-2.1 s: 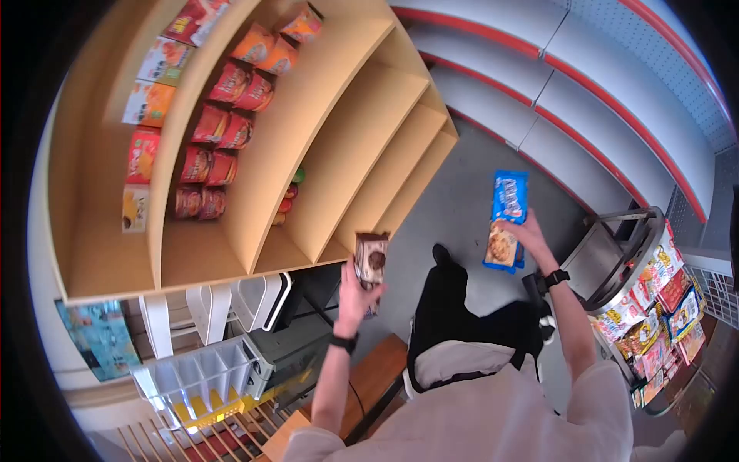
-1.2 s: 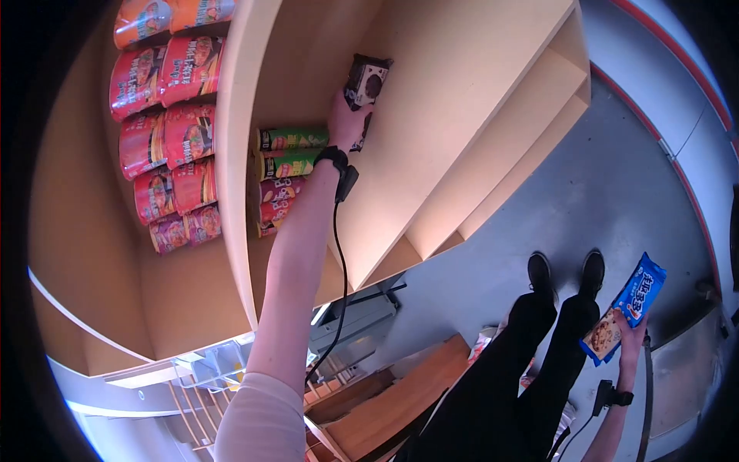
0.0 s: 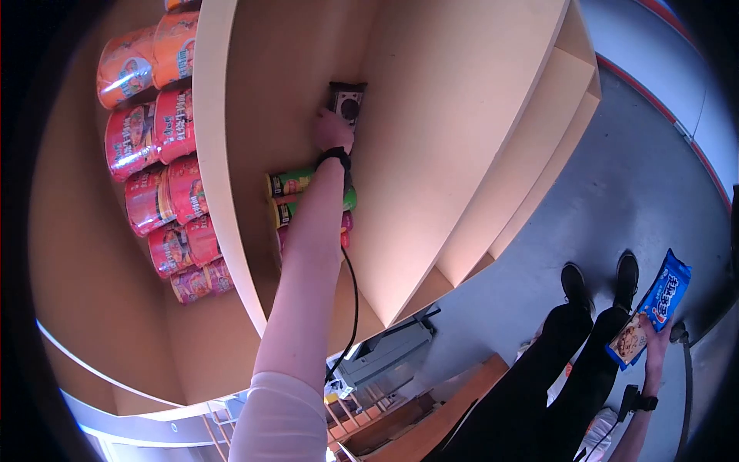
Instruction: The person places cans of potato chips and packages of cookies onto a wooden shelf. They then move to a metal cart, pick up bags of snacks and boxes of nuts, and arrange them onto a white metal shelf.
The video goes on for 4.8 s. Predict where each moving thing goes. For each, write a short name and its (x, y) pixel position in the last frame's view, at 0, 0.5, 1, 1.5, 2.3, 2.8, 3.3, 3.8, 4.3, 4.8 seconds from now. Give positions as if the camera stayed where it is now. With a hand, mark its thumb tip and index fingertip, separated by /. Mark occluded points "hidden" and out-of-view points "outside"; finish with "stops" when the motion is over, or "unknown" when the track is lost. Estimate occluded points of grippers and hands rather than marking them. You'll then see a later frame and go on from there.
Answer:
blue cookie packages: (651, 310) (653, 300) (694, 273) (490, 10) (382, 17) (377, 11) (376, 16) (375, 20) stops
left hand: (337, 121)/(323, 111) (575, 173)/(568, 145) (671, 347)/(674, 219) (502, 72)/(426, 14) (388, 37)/(352, 9) (403, 31)/(358, 12) (527, 427)/(533, 411) (507, 430)/(505, 419) (551, 429)/(559, 418) unknown
right hand: (646, 316)/(661, 301) (638, 316)/(653, 283) (643, 335)/(662, 278) (664, 321)/(689, 253) (648, 309)/(667, 273) (650, 345)/(671, 313) unknown

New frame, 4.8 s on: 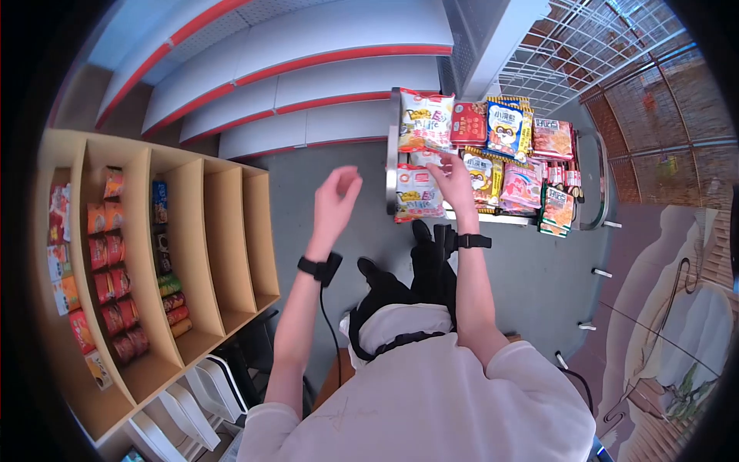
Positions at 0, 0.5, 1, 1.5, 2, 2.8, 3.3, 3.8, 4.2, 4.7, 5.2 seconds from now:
white snack bag with red trim: (418, 193) (422, 190) (428, 192) (434, 185) (361, 164) (96, 92) (126, 30) (132, 25) (136, 21) (123, 31) (123, 31)
white snack bag with red trim: (426, 121) (430, 118) (431, 117) (435, 110) (278, 193) (197, 225) (158, 160) (145, 146) (145, 138) (131, 121) (112, 93)
left hand: (359, 180)/(355, 171) (433, 126)/(410, 109) (441, 124)/(407, 100) (444, 113)/(410, 95) (277, 198)/(251, 185) (196, 224)/(182, 220) (157, 158)/(146, 158) (143, 150)/(136, 141) (143, 143)/(136, 134) (130, 124)/(123, 118) (111, 98)/(103, 101)
right hand: (428, 165)/(442, 155) (421, 185)/(438, 167) (430, 181)/(435, 170) (437, 176)/(442, 165) (380, 158)/(393, 143) (103, 70)/(122, 45) (130, 17)/(143, 5) (140, 9)/(153, 2) (145, 7)/outside (141, 7)/outside (109, 93)/(115, 79)

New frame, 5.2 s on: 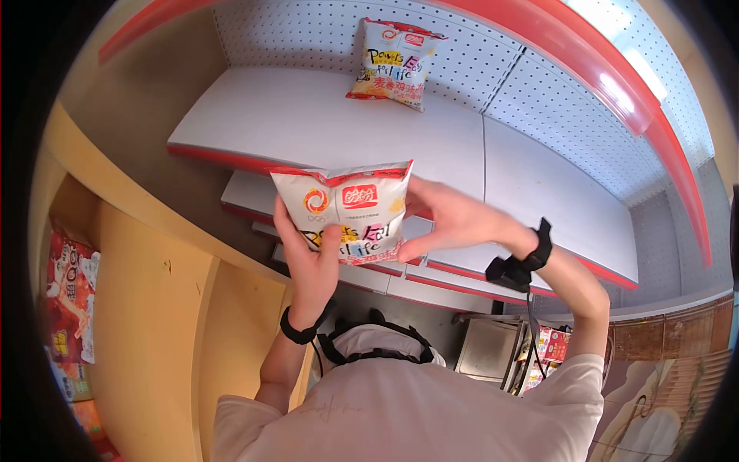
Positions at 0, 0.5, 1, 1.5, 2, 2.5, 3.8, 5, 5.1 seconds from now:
white snack bag with red trim: (345, 216) (391, 73) (384, 74) (376, 73) (367, 77) stops
white snack bag with red trim: (539, 349) (539, 349) (539, 349) (539, 349) (539, 349) (539, 349) (537, 337) (556, 364) (549, 366)
left hand: (337, 222)/(285, 189) (317, 246)/(284, 210) (299, 286)/(281, 262) (303, 294)/(288, 270) (311, 301)/(310, 291) (364, 322)/(364, 314) (541, 392)/(540, 386) (557, 378)/(548, 356) (550, 376)/(544, 355)
right hand: (400, 256)/(379, 198) (393, 94)/(400, 74) (390, 78)/(420, 68) (371, 94)/(382, 78) (455, 101)/(457, 86) (479, 326)/(486, 312) (527, 345)/(545, 339) (552, 374)/(569, 353) (546, 380)/(565, 355)

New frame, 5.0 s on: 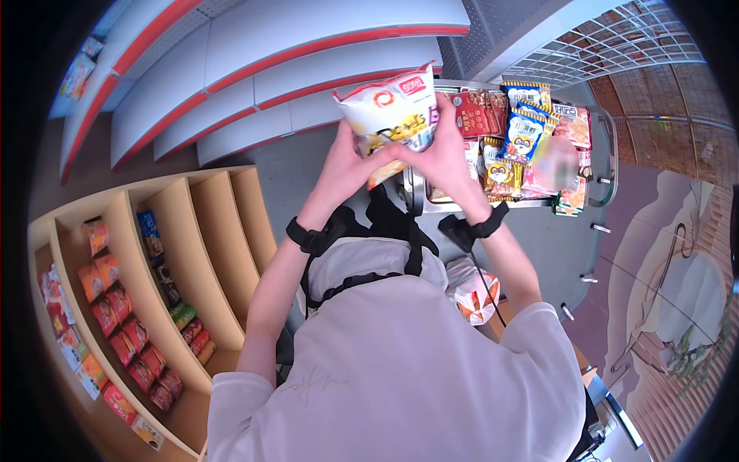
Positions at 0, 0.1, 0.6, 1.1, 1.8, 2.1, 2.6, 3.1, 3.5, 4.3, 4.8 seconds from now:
white snack bag with red trim: (390, 121) (377, 131) (290, 154) (280, 162) (283, 160) (250, 181) (181, 209) (108, 188) (95, 191) (77, 177) (66, 167)
white snack bag with red trim: (465, 165) (465, 165) (452, 168) (455, 168) (452, 122) (330, 129) (220, 153) (67, 117) hidden hidden hidden
left hand: (394, 149)/(374, 112) (387, 148)/(362, 112) (285, 163)/(269, 148) (273, 170)/(263, 159) (279, 167)/(264, 150) (261, 180)/(247, 167) (195, 202)/(191, 196) (119, 191)/(116, 182) (105, 198)/(104, 189) (83, 184)/(79, 178) (76, 177)/(72, 166)
right hand: (394, 144)/(435, 97) (383, 158)/(425, 103) (441, 174)/(475, 155) (449, 180)/(480, 159) (444, 142)/(481, 113) (332, 146)/(359, 94) (225, 152)/(234, 117) unknown

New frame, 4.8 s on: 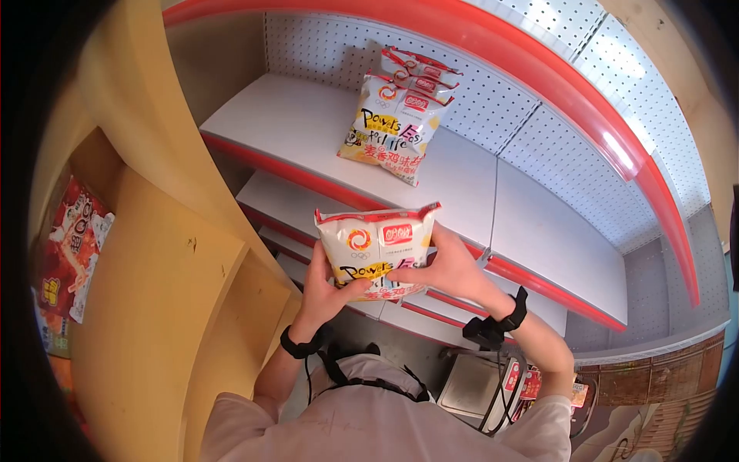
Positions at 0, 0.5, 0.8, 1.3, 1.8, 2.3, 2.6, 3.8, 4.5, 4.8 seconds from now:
white snack bag with red trim: (376, 252) (389, 141) (387, 147) (386, 150) stops
red nut packet: (530, 382) (530, 382) (530, 382) (530, 382) (530, 382) (530, 382) (530, 382) (515, 378) (531, 407) (521, 416)
left hand: (367, 280)/(343, 235) (338, 310)/(333, 291) (328, 316)/(324, 300) (337, 304)/(334, 289) (380, 226)/(375, 201) (377, 238)/(371, 219) (398, 333)/(396, 325) (465, 406)/(462, 392) (516, 416)/(521, 397) (519, 421)/(519, 410)
right hand: (395, 279)/(400, 226) (389, 158)/(413, 132) (387, 166)/(414, 139) (391, 175)/(425, 157) (434, 219)/(464, 195) (481, 374)/(484, 372) (525, 392)/(525, 392) (509, 381)/(517, 372) (530, 414)/(534, 406) (521, 422)/(523, 412)

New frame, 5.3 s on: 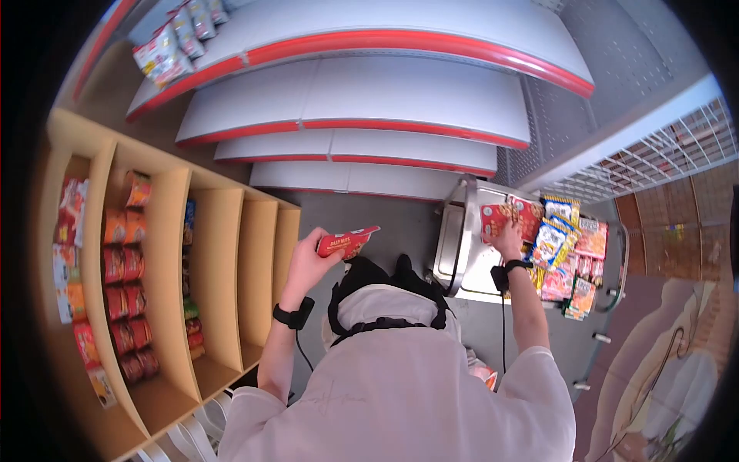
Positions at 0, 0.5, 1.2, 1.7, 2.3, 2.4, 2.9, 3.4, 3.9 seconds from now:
red nut packet: (346, 244) (339, 248) (380, 221) (381, 230) (377, 220) (384, 219) (400, 220) (303, 170) (233, 148)
red nut packet: (499, 223) (495, 220) (516, 206) (418, 157) (386, 178) (397, 182) (430, 192) (357, 84) outside
left hand: (342, 251)/(330, 242) (334, 257)/(322, 249) (371, 230)/(369, 216) (374, 235)/(370, 222) (376, 226)/(373, 208) (383, 226)/(380, 207) (398, 225)/(399, 205) (298, 177)/(296, 165) (227, 154)/(228, 146)
right hand: (483, 236)/(510, 217) (494, 236)/(508, 226) (512, 226)/(515, 213) (434, 165)/(424, 165) (401, 192)/(399, 177) (422, 189)/(417, 176) (441, 212)/(440, 196) (372, 107)/(375, 81) outside

